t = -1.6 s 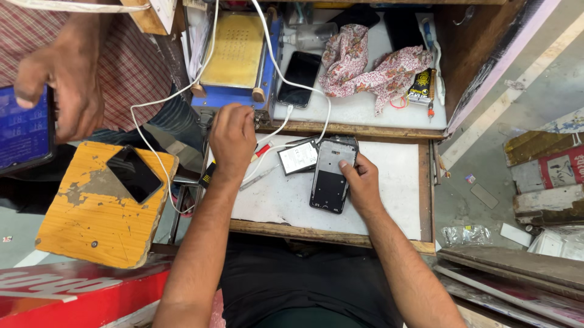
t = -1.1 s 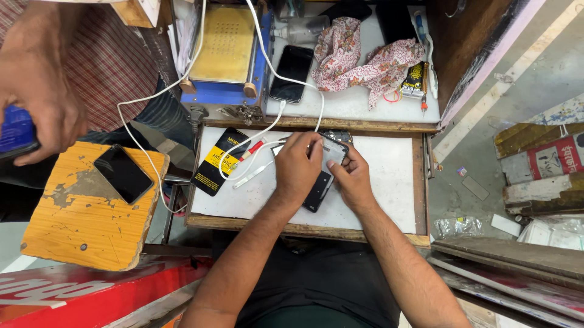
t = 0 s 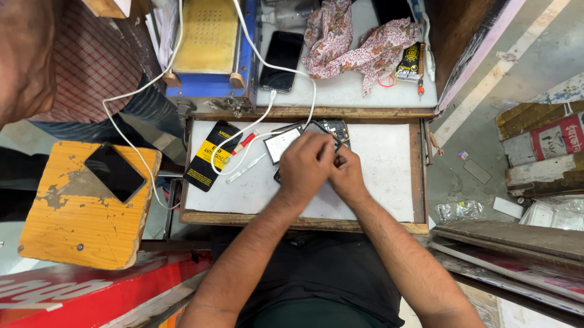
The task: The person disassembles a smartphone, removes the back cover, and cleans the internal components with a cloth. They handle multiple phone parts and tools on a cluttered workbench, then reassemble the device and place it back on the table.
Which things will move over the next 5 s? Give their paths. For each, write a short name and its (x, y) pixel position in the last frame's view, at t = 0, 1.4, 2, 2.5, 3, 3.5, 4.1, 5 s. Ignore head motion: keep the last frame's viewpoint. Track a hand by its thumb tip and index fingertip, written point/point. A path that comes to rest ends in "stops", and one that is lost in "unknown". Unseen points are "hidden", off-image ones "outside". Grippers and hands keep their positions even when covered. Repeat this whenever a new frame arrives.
grey and black phone chassis: (310, 157) (339, 165) (340, 164) (332, 179) stops
pink floral cloth: (354, 50) (354, 50) (364, 46) (302, 128) (268, 156) (287, 181) (291, 168) (272, 188)
left hand: (327, 140)/(326, 136) (243, 100)/(232, 106) (367, 51)/(360, 6) (341, 159)/(349, 134) (269, 147)/(262, 136) (288, 165)/(283, 153) (329, 153)/(329, 150) (318, 196)/(321, 194)
right hand: (312, 149)/(315, 149) (343, 140)/(333, 126) (359, 117)/(326, 107) (339, 129)/(308, 138) (342, 131)/(306, 136) (337, 136)/(307, 138) (332, 123)/(308, 132) (340, 141)/(319, 131)

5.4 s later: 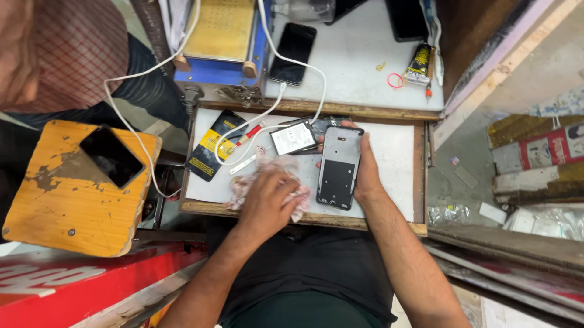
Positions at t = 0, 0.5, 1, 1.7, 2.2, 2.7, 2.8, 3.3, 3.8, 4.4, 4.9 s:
pink floral cloth: (269, 190) (256, 186) (237, 200) (328, 243) (335, 231) (329, 220) (326, 223) outside outside outside outside
left hand: (297, 201)/(296, 185) (256, 194)/(249, 180) (230, 204)/(218, 192) (320, 239)/(318, 219) (327, 248)/(326, 213) (324, 244)/(319, 206) (320, 233)/(324, 205) outside (275, 24)/outside (256, 3)/outside (267, 194)/(270, 182)
right hand: (368, 131)/(341, 122) (384, 173)/(389, 156) (313, 267)/(302, 258) (316, 267)/(319, 236) (328, 233)/(322, 209) (330, 235)/(324, 218) (322, 232)/(322, 217) (303, 272)/(292, 256) (337, 227)/(344, 207) (335, 205)/(342, 185) (237, 233)/(235, 220)

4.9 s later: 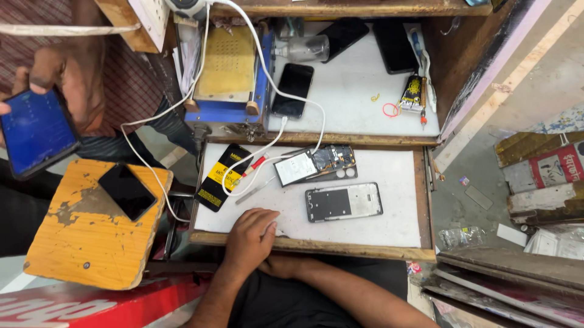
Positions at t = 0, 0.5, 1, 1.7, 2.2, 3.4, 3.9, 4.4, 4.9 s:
grey and black phone chassis: (343, 202) (343, 202) (344, 202) (340, 193) (343, 197) (349, 191) (350, 190) (325, 178) (329, 182)
left hand: (273, 222)/(276, 209) (290, 226)/(285, 220) (316, 220)/(319, 178) (313, 189)/(307, 175) (315, 197)/(312, 188) (331, 237)/(330, 219) (322, 226)/(319, 210) (308, 216)/(312, 209) (309, 217)/(314, 210)
right hand: (245, 262)/(243, 248) (244, 249)/(242, 241) (313, 262)/(302, 257) (369, 172)/(323, 179) (368, 173)/(327, 173) (381, 171)/(336, 167) (382, 180)/(338, 167) (341, 186)/(361, 155) (344, 190)/(365, 155)

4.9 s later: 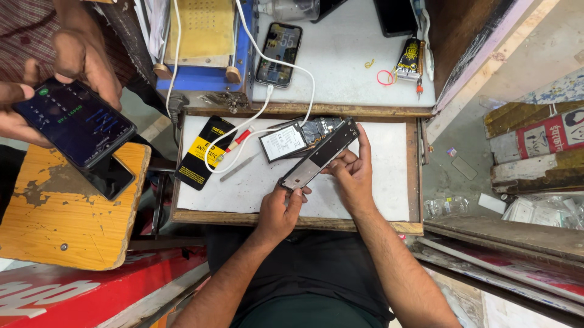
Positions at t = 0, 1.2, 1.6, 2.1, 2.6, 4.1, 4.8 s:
grey and black phone chassis: (319, 155) (329, 163) (324, 159) (323, 157) (321, 154) (300, 175) (300, 175)
yellow-backed replacement screen: hidden hidden hidden hidden hidden (351, 252) (307, 118)
pink-backed replacement screen: hidden hidden hidden hidden hidden (366, 249) (373, 187)
white Ticon packet: hidden hidden hidden hidden hidden (367, 227) (388, 174)
left hand: (299, 190)/(304, 183) (308, 196)/(311, 189) (305, 193)/(310, 188) (303, 190)/(308, 184) (300, 187)/(306, 180) (318, 242)/(318, 206) (283, 130)/(279, 111)
right hand: (334, 163)/(357, 126) (349, 155)/(364, 131) (345, 160)/(363, 130) (339, 158)/(360, 126) (348, 151)/(356, 128) (422, 230)/(391, 211) (407, 205)/(407, 180)

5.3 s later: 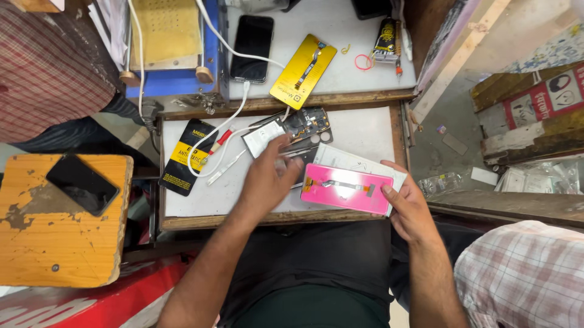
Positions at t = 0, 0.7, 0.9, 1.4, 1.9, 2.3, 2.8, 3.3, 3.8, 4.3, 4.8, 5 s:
pink-backed replacement screen: (347, 190) (299, 175) (303, 170) (327, 166) (325, 169) (324, 173) (322, 174) (321, 179) stops
white Ticon packet: (360, 170) (372, 129) (366, 148) stops
left hand: (300, 163)/(288, 134) (270, 193)/(266, 179) (278, 193)/(270, 181) (310, 215)/(298, 189) (298, 197)/(293, 191) (251, 168)/(250, 164) (185, 99)/(181, 79) (313, 176)/(311, 153) (317, 176)/(309, 160) (317, 176)/(308, 155) (319, 176)/(311, 163) (320, 177)/(310, 160)
right hand: (387, 186)/(383, 165) (406, 147)/(442, 122) (402, 160)/(418, 139) (325, 175)/(321, 172) (310, 190)/(312, 176) (309, 194)/(316, 176) (309, 194)/(313, 176) (315, 192)/(313, 178) (315, 194)/(314, 189) (315, 195)/(314, 187) (316, 195)/(314, 187) (318, 193)/(315, 179)

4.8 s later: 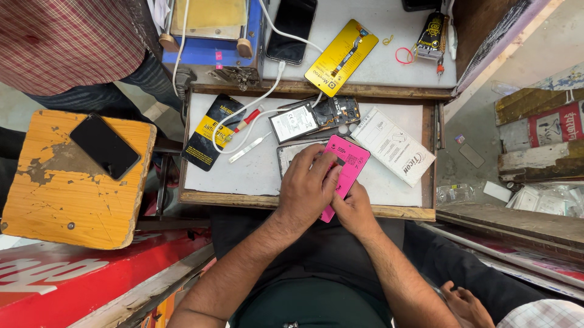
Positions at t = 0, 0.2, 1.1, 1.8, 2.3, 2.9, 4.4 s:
left hand: (339, 170)/(332, 156) (340, 172)/(333, 153) (339, 173)/(336, 154) (340, 171)/(338, 150) (332, 164)/(330, 155) (333, 177)/(329, 168) (327, 174)/(335, 169)
right hand: (329, 190)/(328, 181) (332, 188)/(330, 174) (333, 190)/(330, 177) (331, 186)/(330, 179) (325, 190)/(326, 185) (329, 188)/(327, 181) (323, 199)/(323, 204)

